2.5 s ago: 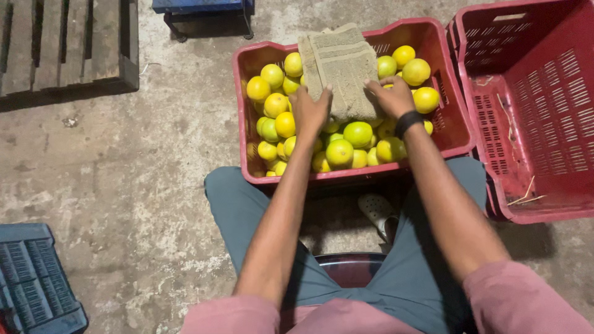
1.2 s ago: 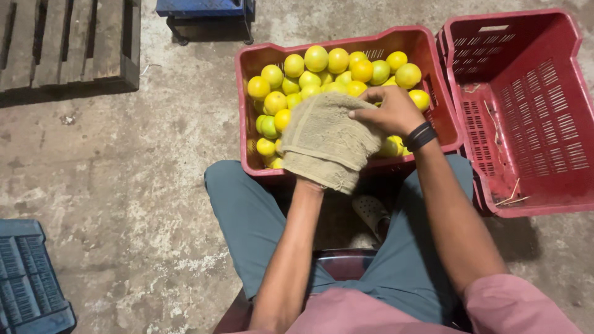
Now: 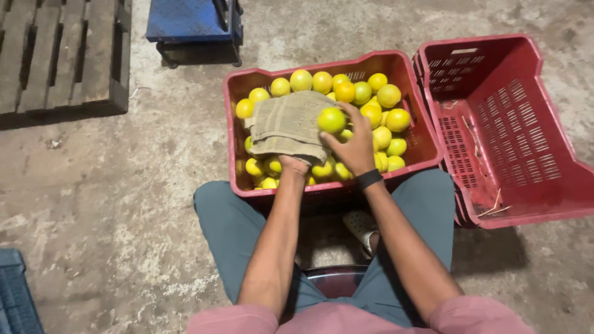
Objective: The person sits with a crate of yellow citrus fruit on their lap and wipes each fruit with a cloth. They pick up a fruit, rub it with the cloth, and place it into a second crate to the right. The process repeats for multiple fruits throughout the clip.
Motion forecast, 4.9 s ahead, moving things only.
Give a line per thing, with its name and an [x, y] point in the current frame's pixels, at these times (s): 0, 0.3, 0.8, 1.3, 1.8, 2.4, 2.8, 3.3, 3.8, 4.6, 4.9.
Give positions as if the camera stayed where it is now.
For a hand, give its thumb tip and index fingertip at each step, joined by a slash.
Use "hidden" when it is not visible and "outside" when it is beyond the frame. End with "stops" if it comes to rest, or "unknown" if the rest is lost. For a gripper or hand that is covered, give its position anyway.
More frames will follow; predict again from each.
yellow-green citrus fruit: [331, 120] [309, 131] [306, 135] [307, 137] [305, 134] [306, 138] [304, 137] [303, 134] [308, 135] [298, 135] [301, 137]
left hand: [278, 129]/[295, 115] [281, 130]/[297, 120] [280, 130]/[297, 118] [285, 132]/[304, 124] [280, 131]/[303, 121] [282, 136]/[298, 124] [282, 135]/[295, 122] [280, 133]/[295, 120] [283, 134]/[299, 121] stops
right hand: [324, 138]/[340, 108] [303, 140]/[315, 118] [305, 152]/[310, 129] [317, 125]/[322, 128] [306, 140]/[316, 123] [308, 134]/[315, 134] [304, 148]/[308, 122] [299, 144]/[306, 125] [312, 130]/[322, 121] [296, 147]/[308, 122] [305, 131]/[317, 135]

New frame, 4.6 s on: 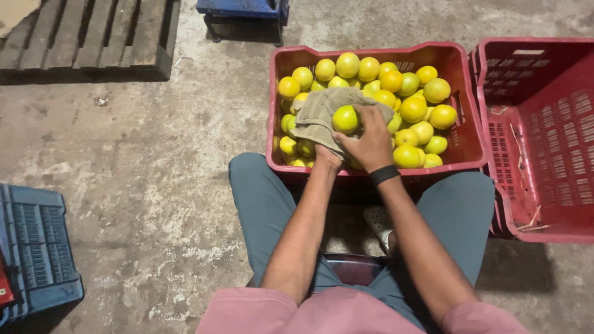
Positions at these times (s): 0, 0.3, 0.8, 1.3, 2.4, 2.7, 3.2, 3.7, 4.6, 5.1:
beige cloth: [329, 116] [327, 118] [332, 117] [332, 117] [338, 119] [336, 118] [335, 120] [333, 119] [336, 126] [333, 126]
yellow-green citrus fruit: [345, 120] [348, 123] [354, 123] [352, 121] [485, 113] [503, 171] [513, 171] [538, 172] stops
yellow-green citrus fruit: [361, 161] [361, 161] [361, 161] [361, 161] [361, 161] [361, 161] [361, 161] [375, 146] [356, 134] [351, 135]
left hand: [322, 118]/[339, 108] [322, 119]/[340, 112] [322, 119]/[338, 110] [323, 119]/[340, 111] [316, 122]/[334, 111] [313, 126]/[330, 117] [317, 123]/[336, 117] [308, 126]/[329, 115] [324, 126]/[344, 117] [323, 125]/[343, 119]
right hand: [339, 133]/[355, 108] [349, 119]/[359, 124] [348, 134]/[363, 124] [347, 138]/[358, 114] [483, 118]/[501, 102] [493, 176]/[511, 171] [464, 133]/[466, 130] [365, 154]/[382, 139] [366, 126]/[369, 134] [355, 141]/[362, 130]

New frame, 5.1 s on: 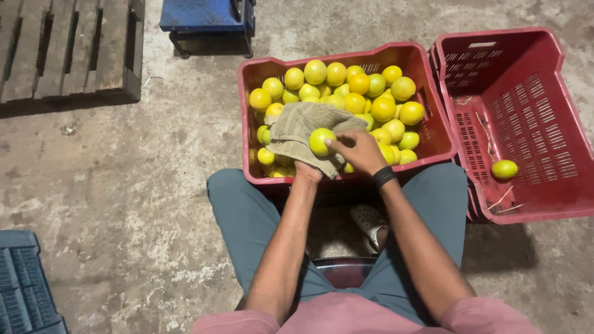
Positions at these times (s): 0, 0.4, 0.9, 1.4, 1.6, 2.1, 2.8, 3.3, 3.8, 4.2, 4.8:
left hand: [296, 133]/[316, 125] [298, 132]/[317, 121] [299, 130]/[317, 120] [298, 131]/[316, 121] [298, 132]/[317, 122] [298, 132]/[315, 121] [297, 132]/[313, 120] [303, 132]/[326, 130] [304, 130]/[327, 124] [304, 131]/[324, 123] [301, 132]/[328, 135]
right hand: [327, 147]/[333, 135] [325, 155]/[326, 128] [324, 157]/[331, 129] [329, 142]/[335, 124] [323, 150]/[330, 126] [319, 150]/[322, 123] [325, 152]/[328, 126] [331, 126]/[338, 145] [314, 143]/[325, 118] [325, 132]/[329, 116] [332, 127]/[335, 148]

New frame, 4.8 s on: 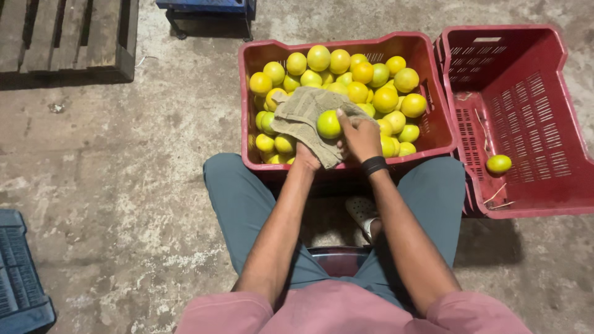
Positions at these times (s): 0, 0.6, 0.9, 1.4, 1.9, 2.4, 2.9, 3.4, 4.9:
yellow-green citrus fruit: [329, 124] [327, 130] [328, 126] [329, 126] [361, 135] [469, 156] hidden hidden hidden
yellow citrus fruit: [386, 147] [386, 147] [386, 147] [386, 147] [386, 147] [386, 147] [379, 141] [322, 129] [331, 131]
left hand: [306, 119]/[334, 124] [304, 119]/[325, 112] [304, 120]/[324, 112] [305, 119]/[324, 111] [301, 122]/[323, 113] [302, 124]/[324, 116] [301, 123]/[323, 114] [299, 120]/[320, 112] [309, 120]/[334, 119]
right hand: [338, 116]/[340, 137] [334, 121]/[343, 129] [327, 133]/[341, 115] [335, 120]/[348, 120] [360, 140]/[365, 125] [489, 147]/[492, 145] [370, 151]/[380, 130] [328, 147]/[334, 120] [332, 132]/[341, 123]

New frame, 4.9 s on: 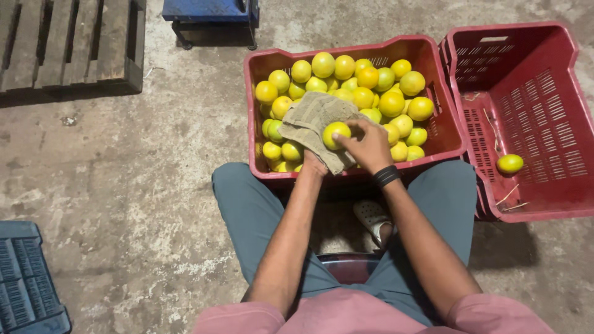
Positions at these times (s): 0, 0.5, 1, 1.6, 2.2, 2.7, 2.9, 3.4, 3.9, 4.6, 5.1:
yellow citrus fruit: [336, 135] [334, 134] [334, 129] [326, 124] [341, 127] [340, 133] [339, 130] [336, 128] [335, 128] [340, 125] [341, 122]
left hand: [313, 124]/[338, 122] [313, 125]/[334, 119] [310, 123]/[332, 115] [305, 121]/[328, 113] [309, 122]/[330, 114] [307, 123]/[328, 115] [308, 122]/[334, 116] [309, 121]/[331, 113] stops
right hand: [337, 136]/[345, 126] [330, 146]/[334, 122] [332, 143]/[336, 118] [330, 142]/[336, 112] [332, 140]/[335, 114] [333, 131]/[346, 118] [330, 138]/[346, 115] [333, 135]/[337, 112] [332, 143]/[337, 115] [335, 143]/[346, 111] [347, 119]/[353, 111]

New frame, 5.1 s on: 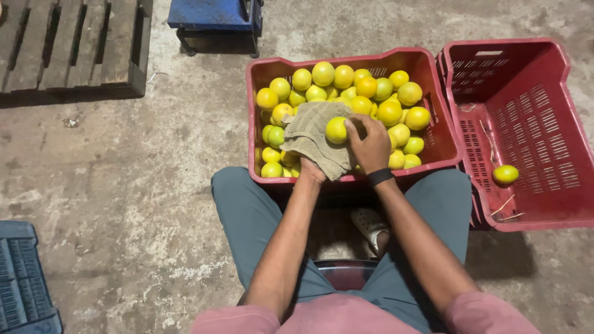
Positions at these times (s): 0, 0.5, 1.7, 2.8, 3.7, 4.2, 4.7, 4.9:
yellow citrus fruit: [338, 130] [332, 138] [495, 131] [467, 121] stops
pale yellow citrus fruit: [387, 142] [387, 142] [387, 142] [386, 145] [333, 138] stops
right hand: [345, 127]/[351, 120] [333, 136]/[339, 129] [485, 138]/[502, 127] [381, 153]/[386, 131] [334, 157]/[340, 130] [335, 149]/[340, 130] [334, 142]/[341, 124] [332, 156]/[339, 130]

